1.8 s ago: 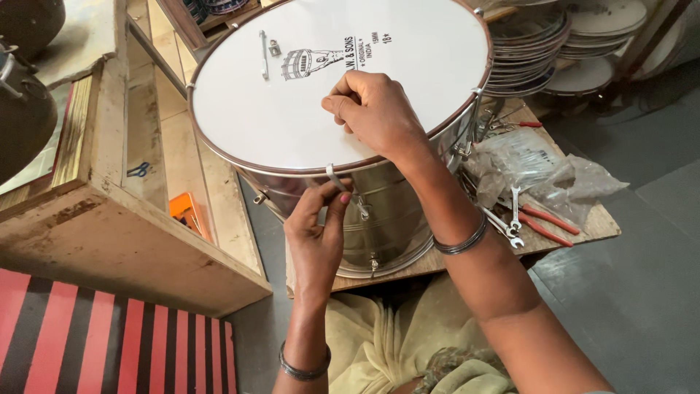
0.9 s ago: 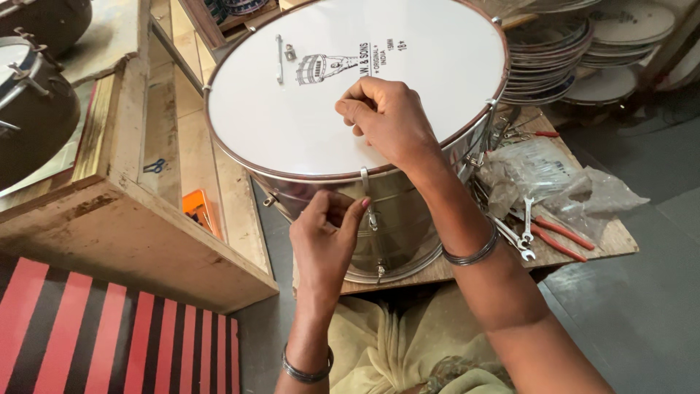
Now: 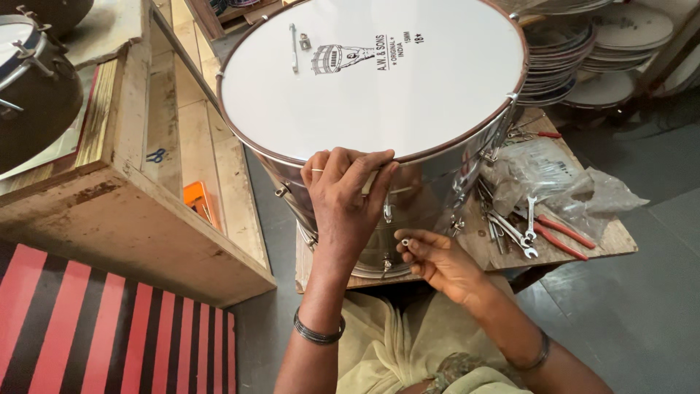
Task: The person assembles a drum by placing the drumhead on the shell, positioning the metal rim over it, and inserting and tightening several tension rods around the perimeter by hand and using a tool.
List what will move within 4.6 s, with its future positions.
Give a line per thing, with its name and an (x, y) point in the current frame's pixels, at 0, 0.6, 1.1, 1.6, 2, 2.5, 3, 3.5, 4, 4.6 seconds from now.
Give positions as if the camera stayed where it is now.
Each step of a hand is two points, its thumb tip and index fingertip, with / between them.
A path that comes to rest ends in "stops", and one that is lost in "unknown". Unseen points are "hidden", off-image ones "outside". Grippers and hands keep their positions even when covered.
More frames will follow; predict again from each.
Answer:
small metal nut: (406, 242) (392, 225) (394, 224) hidden hidden hidden hidden hidden hidden hidden
left hand: (392, 165)/(389, 154) (393, 165)/(388, 154) (399, 167)/(391, 155) (400, 168)/(390, 157) (405, 170)/(395, 157) stops
right hand: (414, 242)/(401, 236) (402, 228)/(395, 229) (404, 222)/(394, 233) (407, 223)/(394, 235) (410, 218)/(406, 230) (402, 216)/(400, 236) (408, 223)/(406, 239) (396, 235)/(397, 241) (403, 230)/(416, 225) (404, 222)/(415, 212)

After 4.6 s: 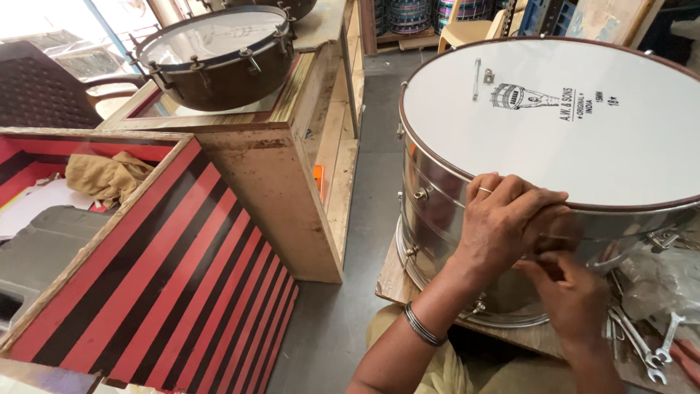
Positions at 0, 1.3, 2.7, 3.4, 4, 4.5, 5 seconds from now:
hooked metal tension rod: hidden hidden hidden hidden (533, 244) (547, 220) (547, 220)
left hand: (563, 212)/(559, 195) (566, 214)/(558, 195) (565, 208)/(558, 193) (570, 206)/(562, 191) (569, 206)/(564, 190) (500, 192)/(505, 181) (428, 196)/(426, 186)
right hand: (522, 265)/(538, 259) (535, 257)/(526, 259) (533, 250)/(529, 263) (530, 255)/(528, 259) (529, 257)/(525, 263) (593, 274)/(570, 278) (599, 264)/(630, 241)

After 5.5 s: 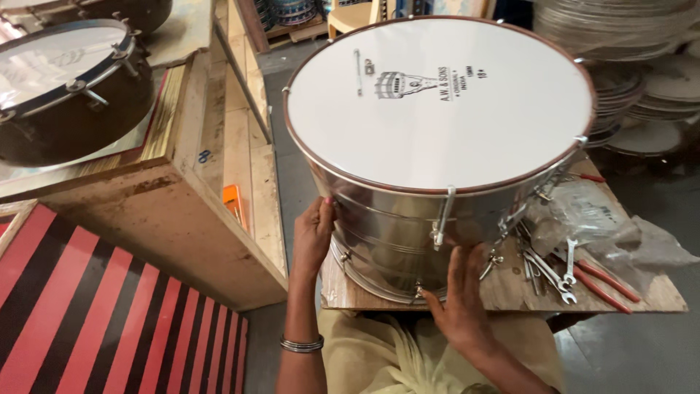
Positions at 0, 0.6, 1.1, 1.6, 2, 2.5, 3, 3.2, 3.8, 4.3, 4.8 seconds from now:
large steel drum with white head: (435, 153) (426, 161) (457, 154) (454, 157) (446, 160) stops
hooked metal tension rod: (358, 72) (358, 72) (358, 72) (358, 72) (358, 72) (370, 114) (449, 136) (503, 128) (434, 79) (430, 88) (437, 89)
small metal nut: (360, 93) (360, 93) (360, 93) (360, 93) (360, 93) hidden hidden hidden (468, 117) (468, 138) (464, 141)
left hand: (329, 198)/(335, 217) (354, 218)/(360, 229) (439, 234)/(440, 249) (475, 238)/(469, 250) (424, 280)/(421, 277) (394, 272)/(393, 269) (407, 276)/(403, 262) (450, 262)/(445, 229) (467, 79)/(471, 65) (449, 94)/(451, 77) (457, 101)/(447, 94)
right hand: (422, 291)/(461, 244) (443, 283)/(496, 230) (519, 241)/(534, 199) (563, 195)/(536, 183) (610, 142)/(590, 131) (407, 138)/(397, 115) (493, 131)/(492, 119) (552, 143)/(546, 124) (495, 104)/(505, 53) (463, 146)/(463, 133) (458, 150)/(467, 137)

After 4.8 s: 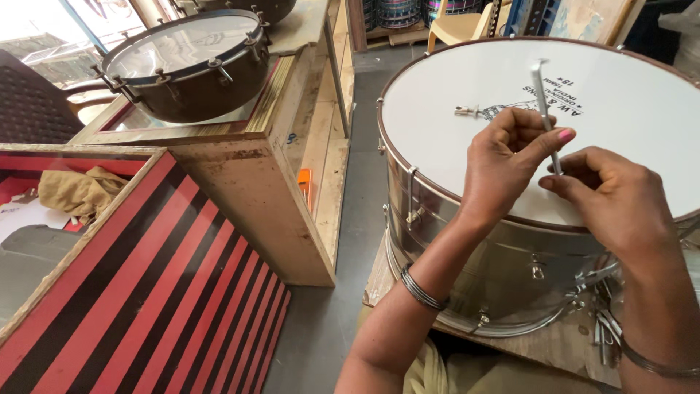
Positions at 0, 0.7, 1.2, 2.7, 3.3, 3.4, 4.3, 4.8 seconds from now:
hooked metal tension rod: (546, 118) (542, 112) (568, 109) (635, 144) (641, 148) (641, 152) (642, 145) (644, 145)
small metal nut: (558, 175) (568, 173) hidden (595, 159) (599, 166) (596, 168) (594, 183) (593, 182)
left hand: (562, 133)/(553, 124) (569, 142)/(565, 131) (569, 142)/(580, 128) (591, 160)/(591, 161) (599, 171)/(595, 167) (597, 174)/(595, 169) (604, 193)/(582, 185) (594, 188)/(597, 179)
right hand: (551, 182)/(563, 171) (553, 190)/(570, 181) (587, 163)/(578, 152) (609, 156)/(604, 154) (624, 149)/(618, 146) (629, 150)/(626, 147) (618, 154)/(619, 150) (628, 157)/(637, 150)

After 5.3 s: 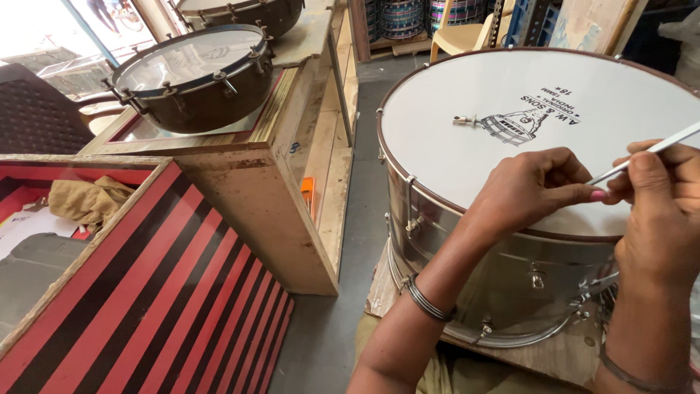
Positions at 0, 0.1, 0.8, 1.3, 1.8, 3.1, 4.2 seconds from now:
hooked metal tension rod: (645, 153) (650, 156) (637, 139) (662, 168) (571, 254) (553, 268) (542, 277)
small metal nut: (591, 184) (593, 182) (579, 179) hidden hidden hidden (543, 295)
left hand: (601, 196)/(582, 184) (601, 194)/(583, 185) (586, 186)/(569, 178) (590, 177)/(575, 167) (573, 159)/(565, 165) (582, 254)/(584, 235) (588, 246)/(567, 229)
right hand: (643, 153)/(640, 150) (655, 149)/(648, 148) (646, 135)/(640, 123) outside (588, 245)/(578, 233) (576, 247)/(580, 246) (565, 297)/(546, 297)

